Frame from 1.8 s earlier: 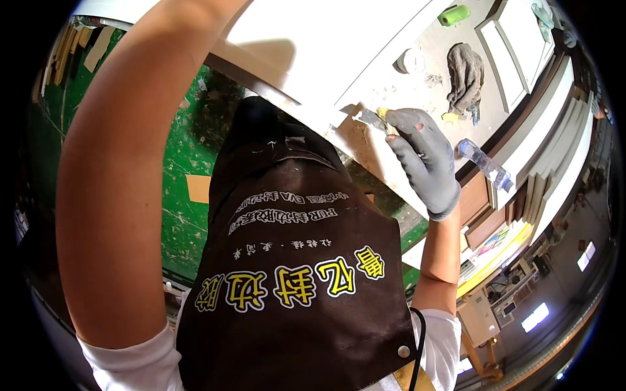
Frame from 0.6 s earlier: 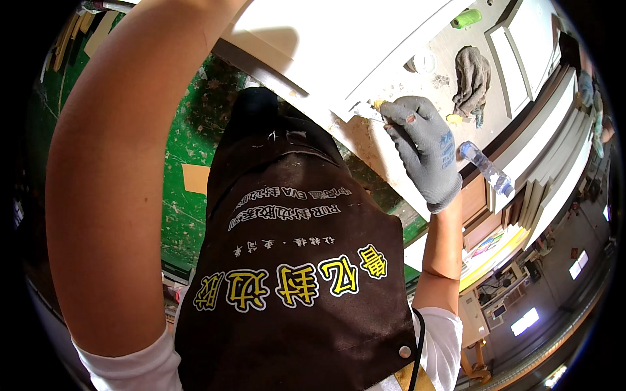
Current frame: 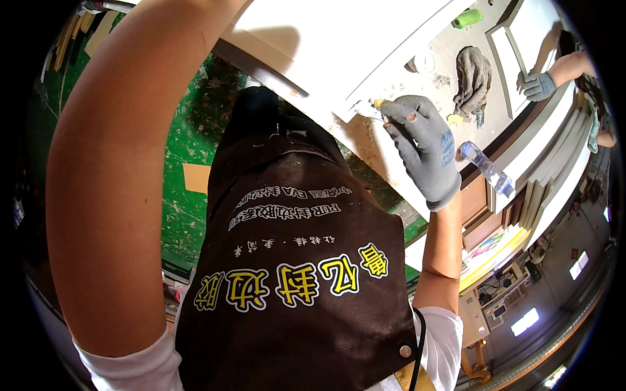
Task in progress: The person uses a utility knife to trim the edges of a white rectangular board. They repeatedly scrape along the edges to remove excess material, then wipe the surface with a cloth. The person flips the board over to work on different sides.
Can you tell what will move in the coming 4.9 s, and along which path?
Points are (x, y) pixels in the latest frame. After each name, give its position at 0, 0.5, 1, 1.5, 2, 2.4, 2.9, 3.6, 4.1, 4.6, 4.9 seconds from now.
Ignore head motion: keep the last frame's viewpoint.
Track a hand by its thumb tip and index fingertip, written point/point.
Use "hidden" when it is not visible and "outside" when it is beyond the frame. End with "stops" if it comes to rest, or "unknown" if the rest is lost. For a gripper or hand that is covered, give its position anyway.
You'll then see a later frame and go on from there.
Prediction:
white rectangular board: (337, 37) (337, 38) (337, 39) (337, 39) (337, 39) (338, 40) (338, 40) (337, 41) (338, 31) outside outside
utility knife blade: (369, 110) (368, 107) (369, 106) (369, 111) (370, 106) (369, 115) (369, 113) (368, 113) (364, 113) (433, 126) (408, 132)
right hand: (396, 130)/(384, 107) (395, 127)/(384, 105) (393, 125)/(383, 103) (394, 125)/(383, 104) (395, 123)/(384, 102) (394, 131)/(383, 110) (392, 133)/(381, 112) (391, 129)/(382, 111) (392, 141)/(385, 120) (418, 140)/(425, 123) (384, 119)/(383, 104)

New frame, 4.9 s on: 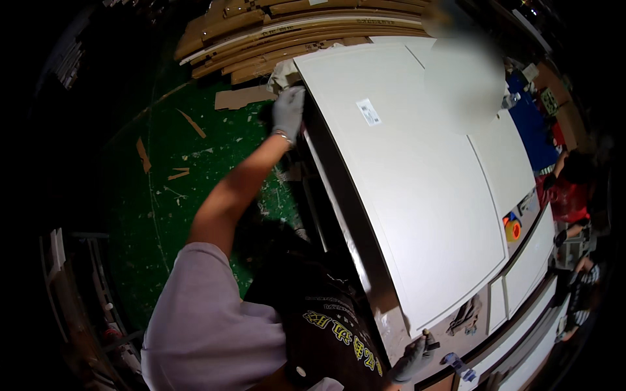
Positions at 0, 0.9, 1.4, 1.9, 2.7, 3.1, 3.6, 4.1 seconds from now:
white rectangular board: (416, 176) (416, 176) (416, 176) (416, 176) (390, 200) (384, 208) stops
utility knife blade: (431, 345) (371, 318) (374, 344) (377, 364) (416, 340) (415, 338) (405, 353) (408, 346)
white cloth: (282, 74) (267, 71) (385, 292) (381, 364) (443, 347) stops
left hand: (304, 94)/(305, 92) (251, 73)/(248, 70) (339, 291)/(347, 290) (364, 352)/(357, 347) (394, 292)/(374, 301) (394, 296)/(374, 306) stops
right hand: (424, 338)/(424, 331) (364, 313)/(374, 309) (349, 299)/(363, 291) (366, 358)/(368, 356) (407, 343)/(416, 334) (407, 339)/(413, 329) (398, 355)/(404, 344) (400, 344)/(407, 339)

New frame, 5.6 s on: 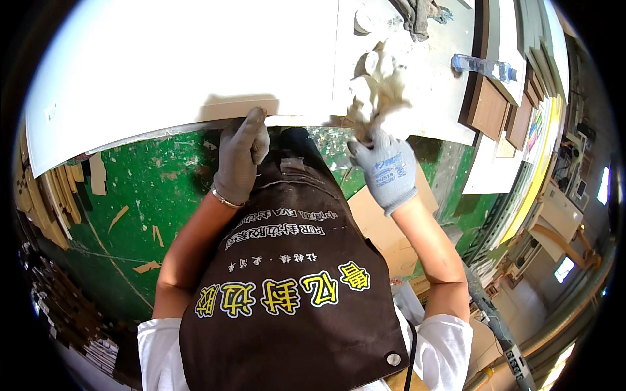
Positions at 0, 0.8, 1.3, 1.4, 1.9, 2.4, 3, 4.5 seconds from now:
white rectangular board: (186, 57) (185, 55) (186, 47) (188, 47) (176, 39) (172, 26) (154, 44) (143, 66)
utility knife blade: hidden hidden hidden hidden hidden (352, 52) (342, 133) hidden
white cloth: (381, 93) (374, 87) (347, 138) (331, 128) (418, 101) (439, 84) stops
left hand: (257, 110)/(254, 138) (255, 111)/(252, 141) (254, 111)/(251, 143) (254, 109)/(250, 141) (251, 112)/(250, 140) (157, 121)/(170, 137) (153, 156)/(165, 174) (132, 181)/(140, 183)
right hand: (364, 152)/(353, 138) (348, 105)/(341, 90) (360, 152)/(346, 135) (348, 135)/(335, 115) (454, 107)/(454, 78) (336, 57)/(335, 59) (319, 145)/(315, 132) (351, 57)/(347, 45)

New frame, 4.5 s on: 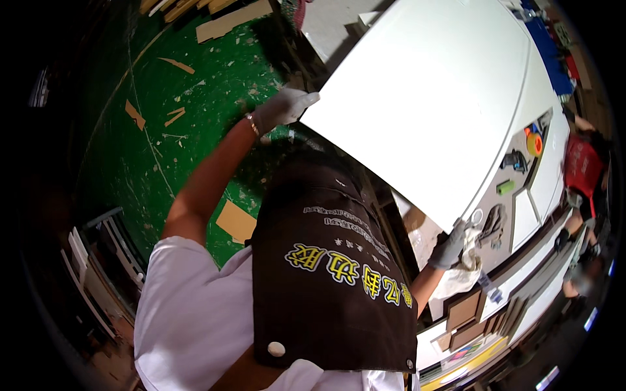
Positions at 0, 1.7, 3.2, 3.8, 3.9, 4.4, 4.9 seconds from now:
white rectangular board: (430, 103) (414, 67) (452, 61) (457, 53) (454, 52) (452, 43) (445, 38)
utility knife blade: hidden (418, 218) (415, 172) (481, 111) (490, 104) (530, 81) (540, 78)
left hand: (321, 101)/(311, 106) (432, 35)/(431, 31) (372, 136)/(350, 155) (356, 130)/(356, 146) (355, 130)/(357, 142) (334, 135)/(332, 140) (316, 153)/(313, 154)
right hand: (461, 226)/(461, 218) (418, 215)/(411, 203) (413, 175)/(418, 174) (480, 116)/(479, 121) (490, 108)/(488, 113) (528, 83)/(525, 86) (539, 78)/(536, 83)

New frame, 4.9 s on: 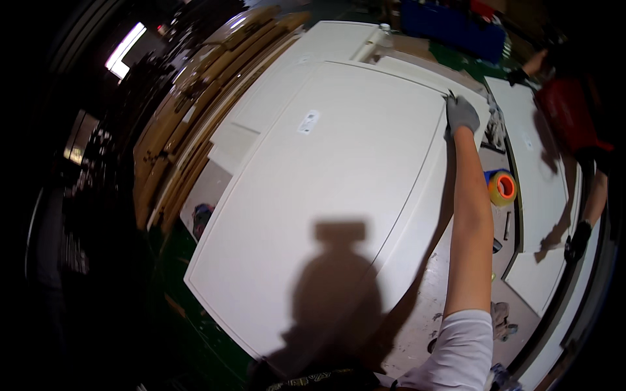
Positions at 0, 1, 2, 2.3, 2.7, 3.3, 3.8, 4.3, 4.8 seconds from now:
white rectangular board: (318, 191) (259, 307) stops
utility knife blade: (452, 95) (310, 384) outside outside outside stops
small white putty lump: hidden hidden (266, 379) (272, 382) (278, 385) (282, 390) stops
left hand: (263, 353)/(267, 351) (279, 351)/(285, 357) (264, 380)/(277, 374) (269, 387)/(286, 378) (276, 387)/(282, 385) outside/(281, 390) outside outside outside
right hand: (450, 97)/(455, 104) (304, 382)/(314, 389) outside/(295, 390) outside/(272, 390) outside outside stops

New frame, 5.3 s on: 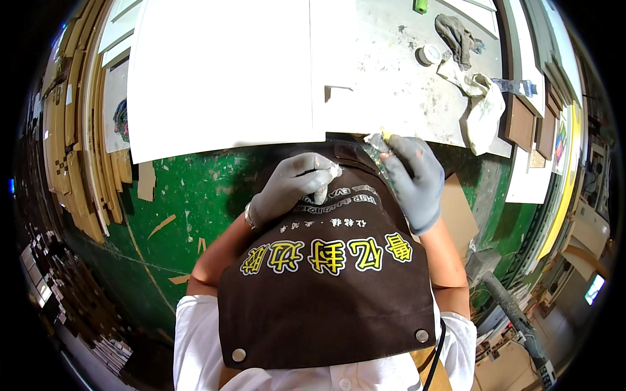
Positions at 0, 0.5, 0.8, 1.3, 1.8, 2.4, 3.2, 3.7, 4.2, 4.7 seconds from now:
white rectangular board: (227, 66) (227, 66) (227, 66) (227, 66) (253, 59) (246, 53) (245, 49) (247, 49) (252, 51) (252, 51)
utility knife blade: (377, 144) (371, 129) (341, 127) (334, 130) (336, 123) (329, 116) (329, 121) (326, 119) (340, 105) (338, 118)
small white putty lump: (335, 171) (299, 144) (265, 144) (280, 128) (282, 125) (279, 124) (279, 124) (282, 123) (321, 145) (333, 136)
left hand: (327, 176)/(335, 176) (300, 157)/(304, 148) (264, 149)/(266, 141) (280, 136)/(283, 125) (278, 134)/(283, 121) (277, 133)/(282, 121) (278, 134)/(281, 119) (279, 134)/(284, 119) (321, 155)/(319, 144) (334, 147)/(332, 141)
right hand: (388, 152)/(385, 133) (385, 129)/(362, 139) (367, 132)/(355, 123) (357, 124)/(338, 123) (355, 113)/(336, 120) (344, 105)/(327, 118) (342, 113)/(327, 112) (339, 109)/(322, 106) (351, 103)/(335, 100) (355, 111)/(339, 111)

